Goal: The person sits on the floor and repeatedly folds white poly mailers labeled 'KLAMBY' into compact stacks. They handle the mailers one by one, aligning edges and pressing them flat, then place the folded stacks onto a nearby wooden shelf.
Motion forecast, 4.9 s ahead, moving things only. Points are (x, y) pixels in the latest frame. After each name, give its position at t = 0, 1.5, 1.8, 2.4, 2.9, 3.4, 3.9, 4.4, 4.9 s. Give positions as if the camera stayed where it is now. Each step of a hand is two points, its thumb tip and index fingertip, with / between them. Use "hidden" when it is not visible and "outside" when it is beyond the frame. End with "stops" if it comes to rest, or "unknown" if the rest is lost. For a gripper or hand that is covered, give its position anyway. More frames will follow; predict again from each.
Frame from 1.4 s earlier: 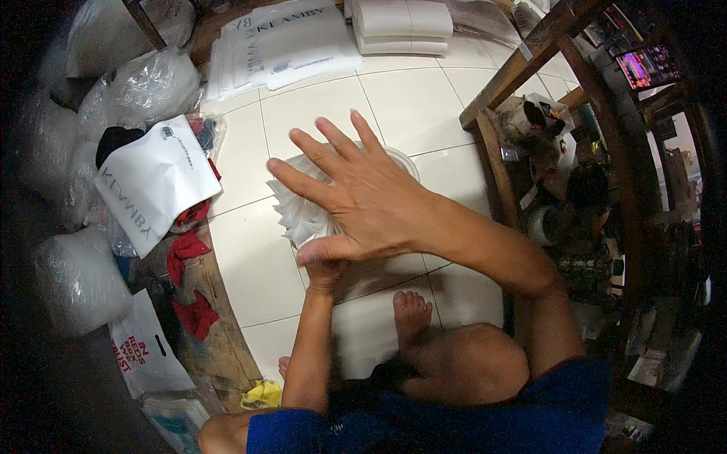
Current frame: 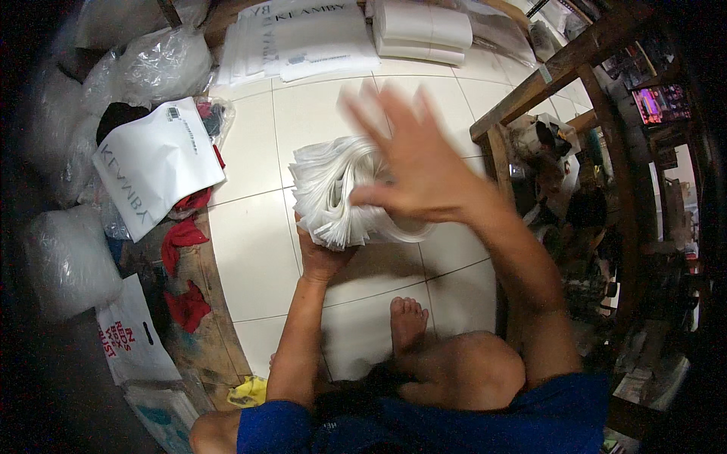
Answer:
stack of white KLAMBY poly mailers: (346, 191) (360, 189) (338, 179) (330, 226) (351, 225) stops
left hand: (359, 232)/(337, 203) (353, 230)/(327, 206) (317, 219)/(295, 204) (289, 226)/(271, 218) (289, 226)/(270, 216) (293, 220)/(277, 215) stops
right hand: (345, 214)/(339, 103) (370, 248)/(401, 208) (390, 206)/(397, 196) (340, 229)/(338, 212) (414, 225)/(416, 220) (302, 234)/(308, 219) (299, 238)/(299, 227) (310, 227)/(312, 219) (317, 228)/(315, 218)

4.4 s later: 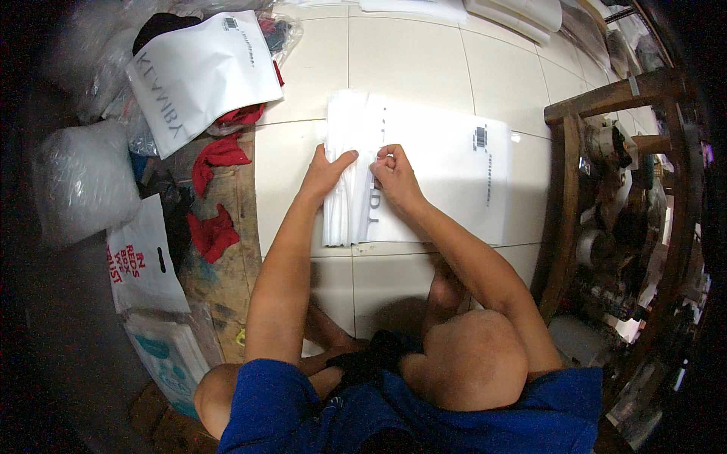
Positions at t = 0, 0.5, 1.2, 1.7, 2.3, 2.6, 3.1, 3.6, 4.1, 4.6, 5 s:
right hand: (373, 166)/(376, 158) (380, 168)/(379, 158) (369, 166)/(374, 162) (362, 172)/(369, 161) (355, 173)/(365, 164) (353, 174)/(363, 165) (357, 170)/(364, 167) (366, 170)/(369, 163) (362, 176)/(365, 166) stops

